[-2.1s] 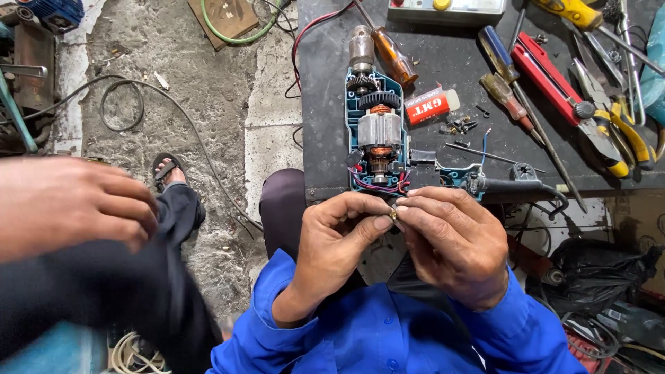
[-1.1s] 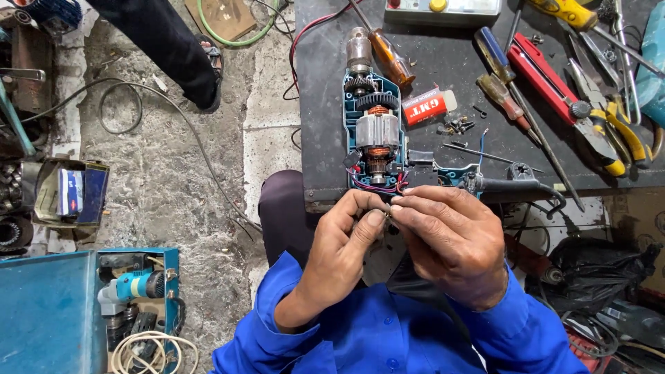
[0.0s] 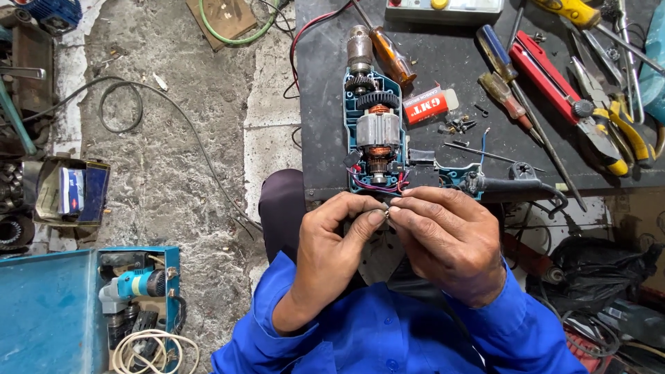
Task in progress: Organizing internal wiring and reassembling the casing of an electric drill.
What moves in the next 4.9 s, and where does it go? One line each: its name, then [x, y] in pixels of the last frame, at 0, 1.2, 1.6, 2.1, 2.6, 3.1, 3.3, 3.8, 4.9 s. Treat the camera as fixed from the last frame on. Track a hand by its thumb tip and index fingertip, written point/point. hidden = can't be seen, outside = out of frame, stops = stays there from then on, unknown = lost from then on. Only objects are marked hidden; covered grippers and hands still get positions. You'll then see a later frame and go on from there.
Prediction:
small carbon brush with spring: [387, 213] [390, 218] [392, 220] [396, 219] [394, 217] [393, 220] [387, 218] [388, 209] [395, 193]
left hand: [381, 212]/[383, 212] [384, 218]/[391, 215] [387, 218]/[395, 214] [390, 221]/[397, 215] [384, 216]/[388, 211] [388, 221]/[393, 217] [382, 217]/[386, 213] [369, 210]/[373, 203] [357, 175]/[350, 154]
right hand: [396, 220]/[394, 213] [395, 226]/[394, 220] [398, 225]/[394, 219] [401, 223]/[402, 218] [399, 227]/[402, 209] [406, 224]/[398, 220] [394, 221]/[393, 221] [400, 211]/[400, 202] [399, 200]/[405, 190]

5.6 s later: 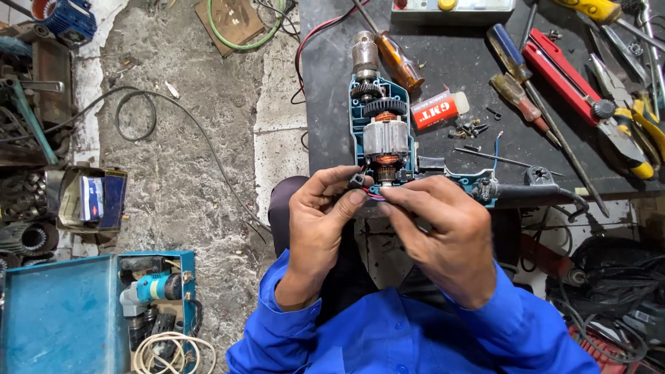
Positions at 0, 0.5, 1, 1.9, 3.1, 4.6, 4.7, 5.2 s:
black brush holder with wires: [359, 182] [356, 180] [354, 187] [355, 204] [354, 197] [360, 213] [360, 214] [368, 220]
left hand: [363, 194]/[358, 170] [356, 193]/[356, 166] [353, 198]/[352, 172] [348, 212]/[351, 189] [348, 205]/[346, 194] [355, 223]/[351, 210] [356, 226]/[352, 212] [364, 231]/[358, 215]
right hand: [384, 203]/[385, 189] [366, 194]/[368, 190] [364, 191]/[368, 191] [363, 222]/[362, 216] [359, 208]/[359, 216] [370, 225]/[371, 209] [371, 223]/[369, 211] [377, 229]/[376, 221]

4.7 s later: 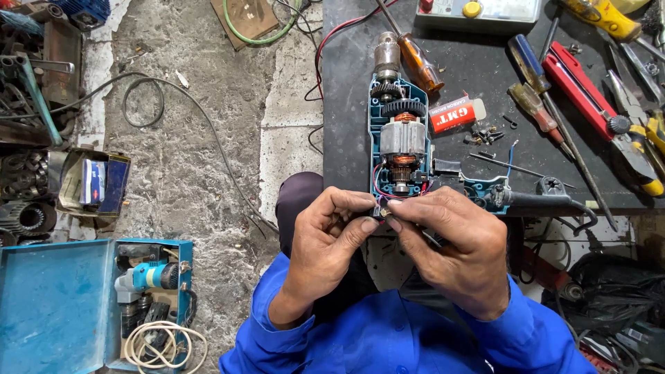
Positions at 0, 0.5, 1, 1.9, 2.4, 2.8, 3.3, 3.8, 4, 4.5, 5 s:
black brush holder with wires: [377, 211] [385, 218] [392, 218] [396, 217] [393, 215] [391, 221] [400, 231] [403, 235] [401, 236] [401, 216] [400, 226]
left hand: [374, 222]/[370, 208] [382, 228]/[376, 212] [387, 226]/[380, 215] [391, 224]/[385, 213] [387, 222]/[382, 212] [382, 221]/[385, 216] [387, 229]/[392, 222] [390, 236]/[397, 229] [388, 235]/[395, 228] [389, 219]/[393, 208] [396, 237]/[392, 225]
right hand: [391, 220]/[391, 207] [397, 226]/[396, 218] [402, 219]/[404, 220] [411, 226]/[404, 215] [409, 221]/[401, 214] [409, 231]/[398, 221] [408, 241]/[401, 226] [407, 242]/[406, 241] [407, 243]/[406, 236] [406, 225]/[400, 209] [424, 239]/[408, 232]

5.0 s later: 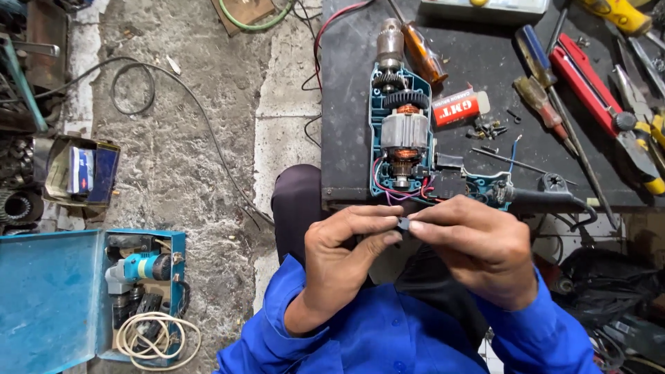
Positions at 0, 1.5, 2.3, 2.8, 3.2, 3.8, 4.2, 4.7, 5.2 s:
black brush holder with wires: [403, 223] [404, 220] [406, 229] [405, 237] [405, 237] [412, 233] stops
left hand: [399, 235]/[395, 223] [401, 232]/[395, 224] [387, 218]/[388, 196] [398, 225]/[397, 197] [400, 228]/[397, 203] [402, 229]/[401, 208] [403, 230]/[400, 207] [405, 231]/[400, 209] [408, 232]/[403, 212]
right hand: [427, 238]/[412, 230] [426, 233]/[416, 223] [419, 232]/[417, 225] [416, 238]/[414, 233] [415, 238]/[410, 232] [417, 238]/[421, 225] [424, 230]/[422, 214] [426, 235]/[427, 222] [431, 235]/[425, 225]

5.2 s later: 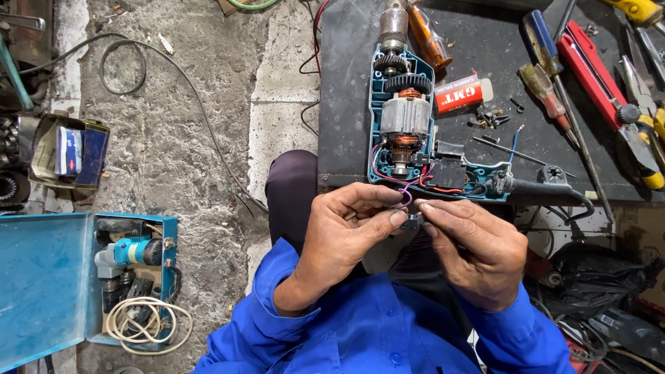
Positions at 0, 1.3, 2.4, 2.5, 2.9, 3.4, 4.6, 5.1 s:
black brush holder with wires: [410, 223] [418, 223] [424, 218] [424, 218] [433, 217] [431, 217] [428, 214] [427, 213]
left hand: [404, 218]/[399, 198] [409, 218]/[407, 195] [415, 216]/[409, 198] [417, 217]/[411, 200] [424, 215]/[422, 193] [421, 214]/[421, 193] [421, 211]/[417, 189] [418, 209]/[413, 189]
right hand: [427, 222]/[421, 211] [433, 216]/[434, 214] [411, 227]/[432, 206] [414, 227]/[435, 206] [426, 219]/[440, 204] [425, 218]/[438, 203] [415, 214]/[430, 200] [412, 212]/[428, 201]

